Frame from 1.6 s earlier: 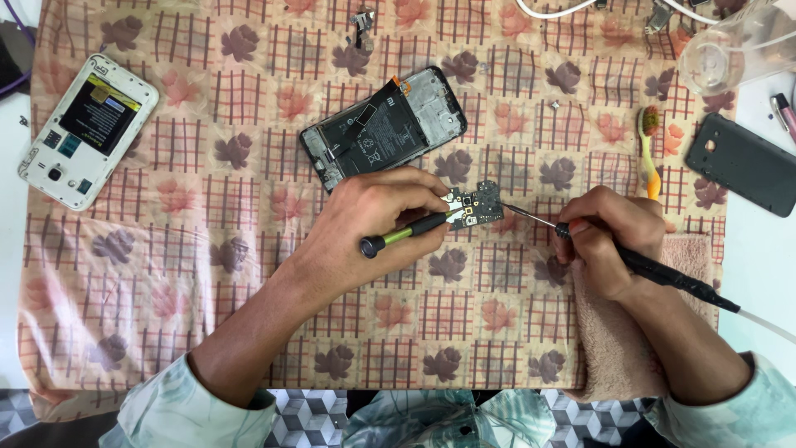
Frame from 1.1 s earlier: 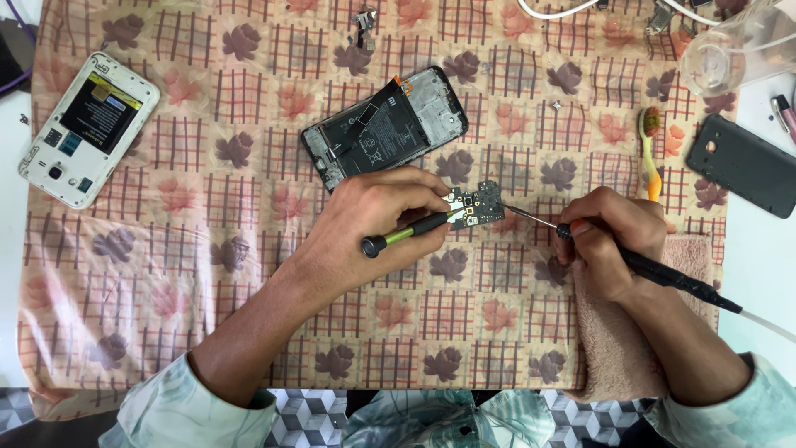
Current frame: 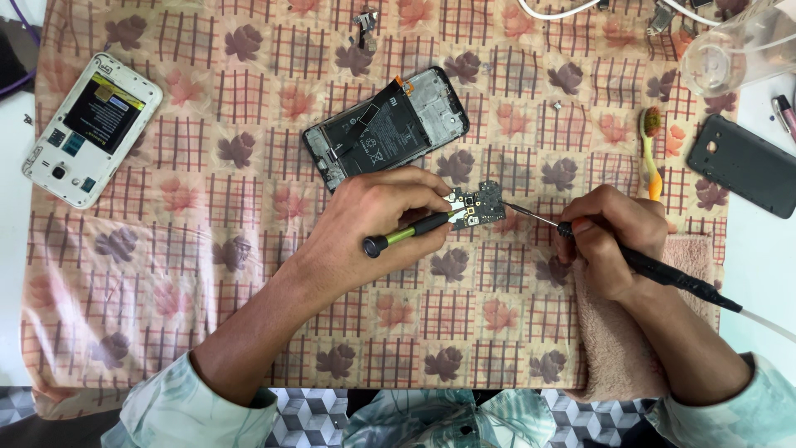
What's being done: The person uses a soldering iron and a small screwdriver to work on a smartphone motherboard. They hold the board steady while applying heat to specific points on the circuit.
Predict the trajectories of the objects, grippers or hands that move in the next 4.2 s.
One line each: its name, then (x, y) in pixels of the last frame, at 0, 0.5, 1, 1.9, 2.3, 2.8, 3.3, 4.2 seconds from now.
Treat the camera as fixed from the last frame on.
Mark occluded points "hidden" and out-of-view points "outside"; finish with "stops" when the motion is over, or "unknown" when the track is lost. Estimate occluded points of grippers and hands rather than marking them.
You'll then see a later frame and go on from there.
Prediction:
black soldering iron: (638, 261) (637, 263) (635, 262) (638, 265) (642, 266) (647, 256) (655, 254) (648, 259)

